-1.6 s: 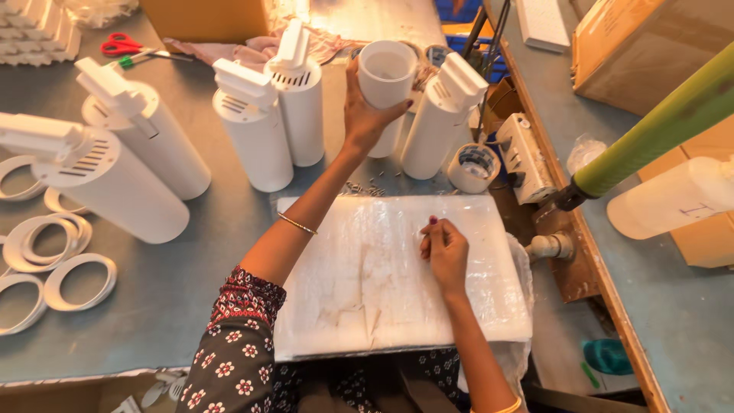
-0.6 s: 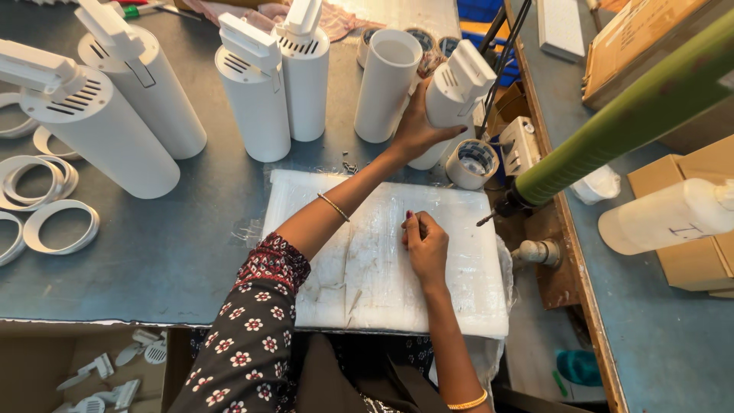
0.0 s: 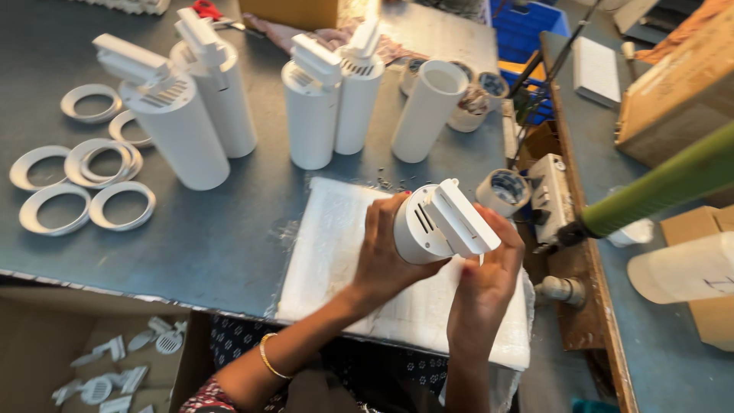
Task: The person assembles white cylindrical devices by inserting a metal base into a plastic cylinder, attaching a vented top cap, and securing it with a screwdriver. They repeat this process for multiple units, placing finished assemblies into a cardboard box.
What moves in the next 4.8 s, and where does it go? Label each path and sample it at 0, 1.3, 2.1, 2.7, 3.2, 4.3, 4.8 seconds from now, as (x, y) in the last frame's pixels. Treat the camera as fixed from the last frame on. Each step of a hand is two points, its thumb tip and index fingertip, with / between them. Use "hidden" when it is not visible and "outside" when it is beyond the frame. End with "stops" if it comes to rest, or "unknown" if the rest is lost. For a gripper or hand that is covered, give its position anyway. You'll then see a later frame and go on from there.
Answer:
white cylinder housing: (411, 234) (398, 261) (396, 262) (395, 262) (395, 263) stops
white vented cap with bracket: (439, 221) (425, 255) (432, 254) (430, 254) (431, 254) stops
green electric screwdriver: (654, 193) (654, 193) (654, 193) (630, 204) (549, 234) (517, 225) (476, 197)
left hand: (449, 260)/(409, 194) (416, 259)/(432, 223) (410, 272)/(401, 213) (410, 270)/(404, 221) (413, 266)/(407, 226) (417, 269)/(413, 232) (420, 266)/(417, 234)
right hand: (470, 260)/(488, 225) (419, 270)/(465, 217) (467, 205)/(450, 200) (659, 173)/(664, 185) (630, 199)/(608, 234) (593, 183)/(587, 224) (556, 144)/(547, 163)

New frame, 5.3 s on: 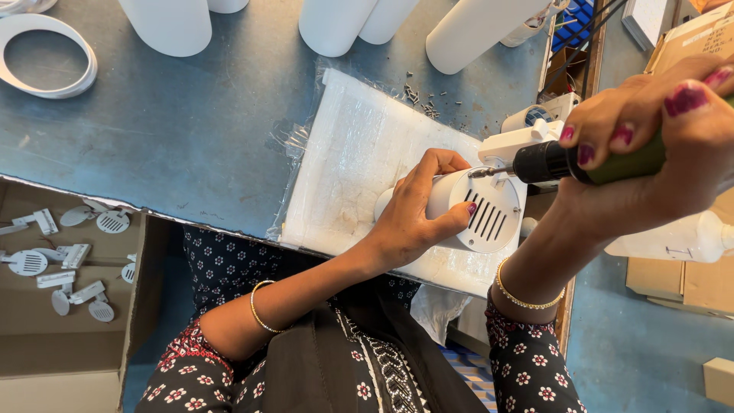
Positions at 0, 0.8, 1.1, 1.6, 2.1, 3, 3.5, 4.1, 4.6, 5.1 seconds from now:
white cylinder housing: (436, 202) (433, 204) (432, 204) (433, 204) (434, 206) (433, 214) (431, 240) stops
white vented cap with bracket: (489, 201) (488, 198) (487, 198) (485, 197) (486, 199) (487, 201) (492, 210) (498, 214) stops
green electric screwdriver: (602, 157) (598, 146) (601, 143) (629, 245) (612, 248) (607, 254) (614, 262) (654, 258) (661, 257) (663, 255)
left hand: (469, 214)/(464, 170) (472, 213)/(473, 167) (473, 212)/(473, 167) (473, 209)/(481, 164) (474, 210)/(482, 164) (478, 210)/(483, 162) (473, 178)/(469, 169) (475, 161)/(490, 149) (471, 171)/(456, 154) (489, 180)/(468, 141)
right hand: (690, 102)/(674, 104) (668, 100)/(672, 71) (678, 90)/(675, 69) (726, 206)/(694, 243) (697, 220)/(684, 233) (688, 220)/(661, 214) (675, 205)/(681, 173) (680, 181)/(702, 170) (685, 179)/(707, 173) (694, 177)/(714, 173)

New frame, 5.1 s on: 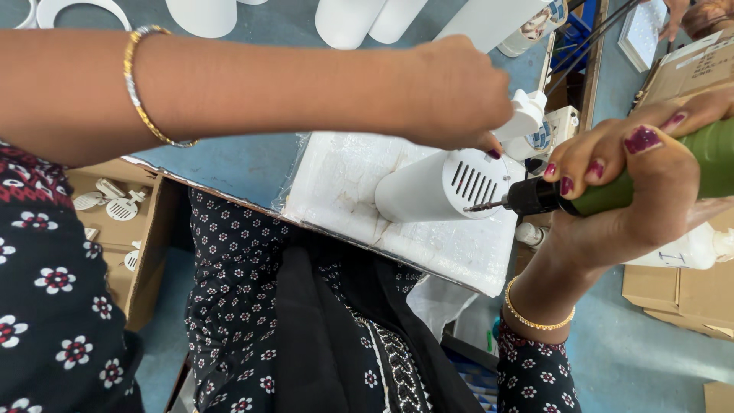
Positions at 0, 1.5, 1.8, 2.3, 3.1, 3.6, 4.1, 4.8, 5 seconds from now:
green electric screwdriver: (614, 181) (628, 179) (627, 186) (670, 164) (681, 158) (687, 166) (720, 177) outside outside
left hand: (481, 158)/(462, 123) (469, 174)/(468, 174) (458, 215)/(470, 203) (492, 192)/(478, 173) (506, 180)/(509, 174) (499, 173)/(529, 159) (495, 155)/(488, 147) (515, 177)/(514, 151) (507, 169)/(499, 154)
right hand: (650, 133)/(668, 131) (637, 140)/(652, 132) (656, 142)/(666, 140) (710, 117)/(703, 120) (729, 109)/(716, 123) (712, 127)/(720, 127) (686, 173)/outside (463, 207)/(477, 171) (416, 222)/(426, 189)

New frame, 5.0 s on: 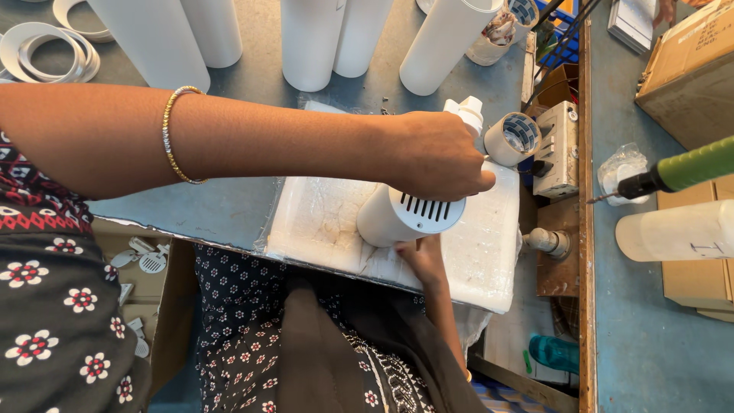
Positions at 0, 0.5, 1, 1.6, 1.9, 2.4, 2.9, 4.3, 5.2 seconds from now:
white cylinder housing: (388, 218) (385, 216) (386, 222) (384, 222) (385, 222) (387, 225) (383, 224) (368, 188) (390, 168)
white vented cap with bracket: (429, 202) (429, 202) (429, 202) (429, 202) (437, 193) (424, 180) (434, 194) (431, 121) outside
left hand: (461, 186)/(452, 173) (479, 18)/(443, 53) (395, 41)/(419, 66) (476, 42)/(492, 112) (510, 74)/(482, 130) (463, 42)/(460, 101) (470, 55)/(466, 117) outside/(478, 23) outside
right hand: (402, 244)/(412, 211) (387, 247)/(397, 218) (389, 257)/(403, 221) (377, 261)/(396, 223) (379, 259)/(398, 219) (385, 260)/(401, 220) (379, 251)/(406, 220) (364, 220)/(402, 181) (352, 213)/(409, 164)

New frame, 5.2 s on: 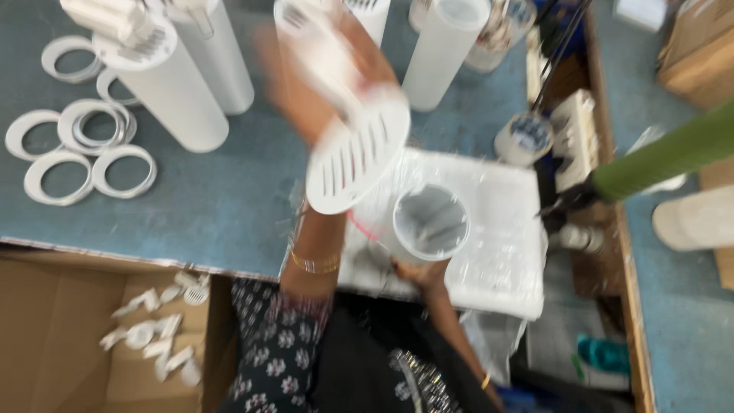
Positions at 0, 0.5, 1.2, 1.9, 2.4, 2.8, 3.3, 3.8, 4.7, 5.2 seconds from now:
white cylinder housing: (417, 227) (428, 219) (438, 226) (444, 220) (442, 199) (414, 224) (427, 218) (417, 210) (422, 205) (430, 213)
white vented cap with bracket: (353, 135) (144, 189) (169, 343) (182, 341) hidden hidden hidden hidden hidden hidden
white plastic ring: hidden hidden hidden hidden (449, 271) (455, 233) (475, 226) (463, 216) (469, 208) (481, 220)
left hand: (386, 92)/(401, 118) (77, 142)/(129, 154) (144, 346)/(158, 352) (131, 304)/(141, 302) (348, 260)/(343, 202) (420, 255)/(425, 190) (428, 250)/(443, 185) (429, 247)/(435, 177) (434, 243)/(437, 172) (436, 248)/(447, 181)
right hand: (394, 260)/(431, 220) (412, 246)/(454, 214) (428, 243)/(461, 197) (415, 248)/(445, 200) (463, 219)/(438, 211) (475, 234)/(471, 217) (466, 207)/(465, 187) (459, 202)/(472, 188) (468, 209)/(488, 195) (480, 216)/(493, 194)

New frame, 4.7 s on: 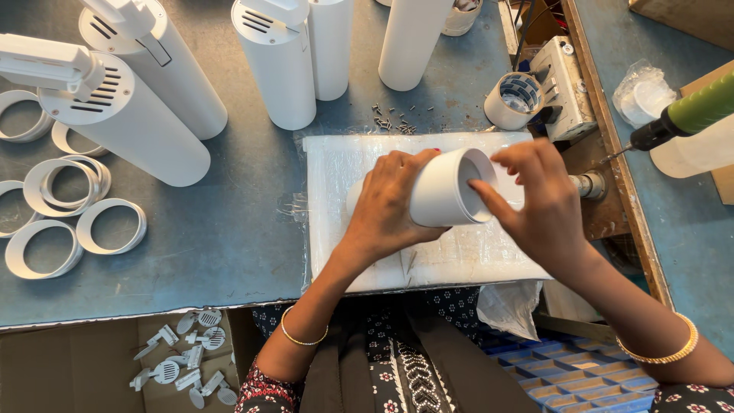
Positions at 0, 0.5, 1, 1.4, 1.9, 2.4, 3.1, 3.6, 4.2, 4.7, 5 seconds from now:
white cylinder housing: (427, 192) (436, 199) (433, 189) (437, 189) (442, 191) (446, 203) (434, 193) (438, 200) (436, 195) (377, 206) (387, 247)
white plastic ring: (477, 186) (493, 196) (490, 182) (495, 183) (499, 185) (502, 203) (493, 185) (498, 198) (501, 185) (452, 189) (331, 183)
left hand: (446, 229)/(436, 154) (449, 233)/(449, 162) (452, 225)/(444, 153) (452, 227)/(449, 151) (453, 227)/(451, 154) (454, 235)/(459, 162) (449, 229)/(448, 155) (450, 236)/(453, 163) (451, 231)/(446, 156) (397, 250)/(363, 167) (396, 286)/(373, 200)
right hand: (477, 187)/(496, 169) (490, 191)/(501, 168) (485, 182)/(501, 162) (493, 189)/(509, 161) (492, 182)/(505, 162) (488, 176)/(492, 168) (490, 181)/(505, 157) (489, 187)/(492, 161) (517, 180)/(526, 187) (466, 184)/(471, 177) (353, 180)/(357, 176)

